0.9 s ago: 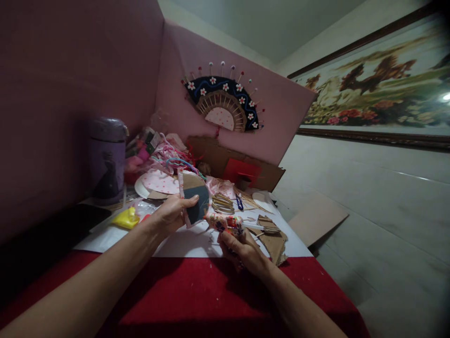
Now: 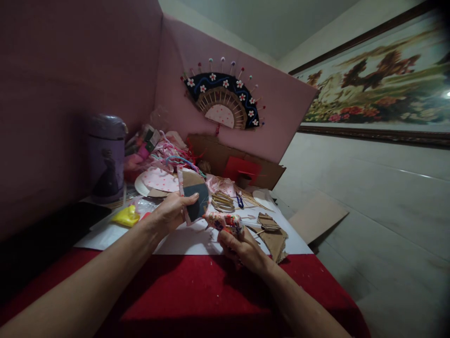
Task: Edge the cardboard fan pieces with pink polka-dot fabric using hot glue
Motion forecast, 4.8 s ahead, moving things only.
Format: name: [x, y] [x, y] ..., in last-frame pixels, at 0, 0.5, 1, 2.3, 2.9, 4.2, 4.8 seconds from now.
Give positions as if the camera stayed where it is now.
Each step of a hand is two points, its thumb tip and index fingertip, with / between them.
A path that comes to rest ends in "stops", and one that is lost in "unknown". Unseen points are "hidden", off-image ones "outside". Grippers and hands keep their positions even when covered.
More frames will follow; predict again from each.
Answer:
floral hot glue gun: [228, 223] [229, 222] [228, 223] [232, 218] [234, 217] [229, 223] [231, 221]
right hand: [220, 231]/[227, 251] [221, 229]/[227, 248] [220, 232]/[227, 250] [224, 226]/[226, 245] [226, 223]/[227, 241] [220, 232]/[227, 248] [222, 229]/[229, 247]

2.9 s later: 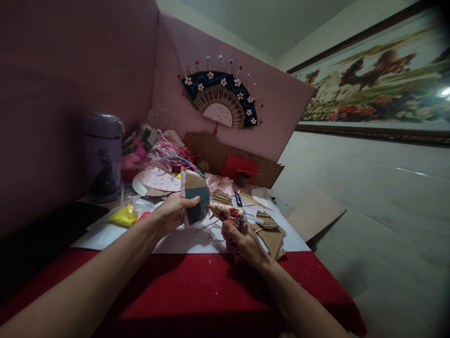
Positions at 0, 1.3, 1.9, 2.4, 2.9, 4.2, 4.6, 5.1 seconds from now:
right hand: [224, 222]/[226, 239] [218, 230]/[225, 246] [220, 227]/[227, 245] [219, 229]/[227, 246] [222, 224]/[224, 239] [226, 219]/[226, 236] [227, 219]/[227, 235] [223, 222]/[225, 238]

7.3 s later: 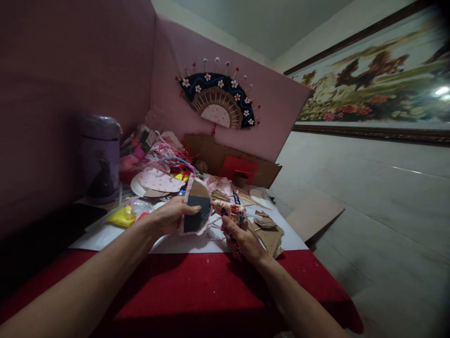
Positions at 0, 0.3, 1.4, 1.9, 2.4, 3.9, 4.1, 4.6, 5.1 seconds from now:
fabric-edged cardboard semicircle: [197, 206] [197, 207] [196, 205] [196, 205] [196, 206] [198, 208] [197, 209] [198, 212] [199, 215]
left hand: [205, 210]/[207, 208] [205, 212]/[207, 209] [204, 209]/[206, 205] [205, 208]/[206, 205] [205, 210]/[207, 206] [205, 213]/[208, 210] [205, 214]/[207, 210] [205, 217]/[207, 214] [204, 221]/[206, 219]

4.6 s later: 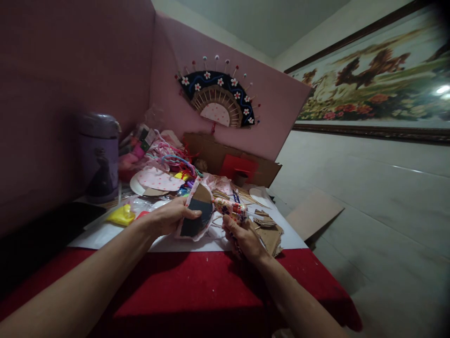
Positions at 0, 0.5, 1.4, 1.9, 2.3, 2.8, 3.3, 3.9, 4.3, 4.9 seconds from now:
floral hot glue gun: [235, 209] [236, 209] [235, 209] [234, 209] [236, 208] [237, 209] [237, 208] [242, 208] [243, 205] [273, 202]
left hand: [204, 216]/[207, 213] [204, 220]/[205, 217] [204, 217]/[208, 213] [205, 211]/[207, 208] [204, 213]/[207, 210] [204, 217]/[206, 215] [204, 219]/[206, 217] [204, 219]/[206, 217] [204, 216]/[205, 214] [201, 209]/[201, 204]
right hand: [225, 215]/[225, 232] [226, 215]/[226, 232] [224, 215]/[225, 233] [224, 216]/[224, 232] [225, 215]/[226, 232] [226, 214]/[226, 231] [226, 215]/[226, 232] [236, 210]/[225, 220] [237, 206]/[231, 215] [261, 209]/[266, 206]

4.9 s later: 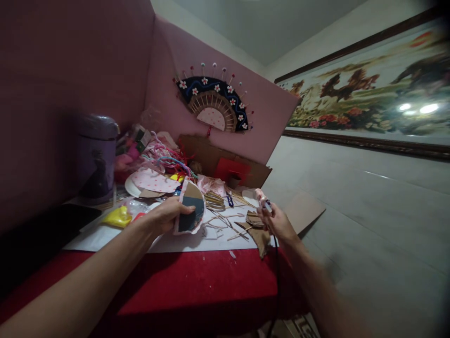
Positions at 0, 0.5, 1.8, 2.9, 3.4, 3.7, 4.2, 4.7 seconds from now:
fabric-edged cardboard semicircle: [191, 207] [191, 207] [196, 196] stops
floral hot glue gun: [264, 204] [256, 223] [263, 230] stops
left hand: [199, 211]/[198, 206] [200, 211]/[199, 206] [201, 200]/[207, 195] [197, 192]/[200, 189] [199, 192]/[200, 189] [202, 193]/[203, 194] stops
right hand: [254, 210]/[258, 208] [255, 229]/[257, 217] [206, 199]/[203, 204] [206, 205]/[198, 213] [208, 204]/[198, 218] [204, 204]/[197, 222] [217, 199]/[204, 211] [211, 200]/[205, 216]

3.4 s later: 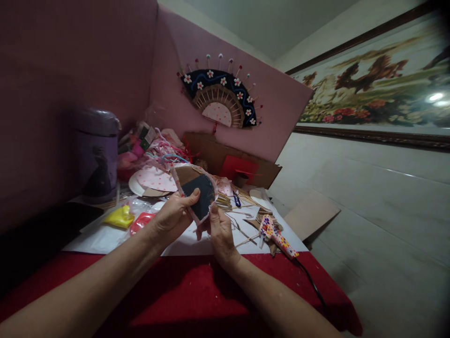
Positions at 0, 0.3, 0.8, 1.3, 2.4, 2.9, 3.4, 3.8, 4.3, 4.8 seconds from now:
left hand: [204, 191]/[205, 188] [207, 193]/[208, 194] [203, 191]/[206, 188] [205, 194]/[209, 191] [207, 198]/[212, 191] [210, 201]/[212, 194] [209, 202]/[213, 195] [209, 203]/[214, 197] [206, 200]/[212, 194] [208, 198]/[212, 192]
right hand: [214, 205]/[203, 219] [210, 205]/[201, 223] [224, 199]/[209, 212] [217, 201]/[211, 217] [222, 198]/[218, 211] [223, 199]/[220, 217] [222, 200]/[218, 219] [218, 201]/[213, 218] [222, 198]/[215, 216] [217, 201]/[215, 218]

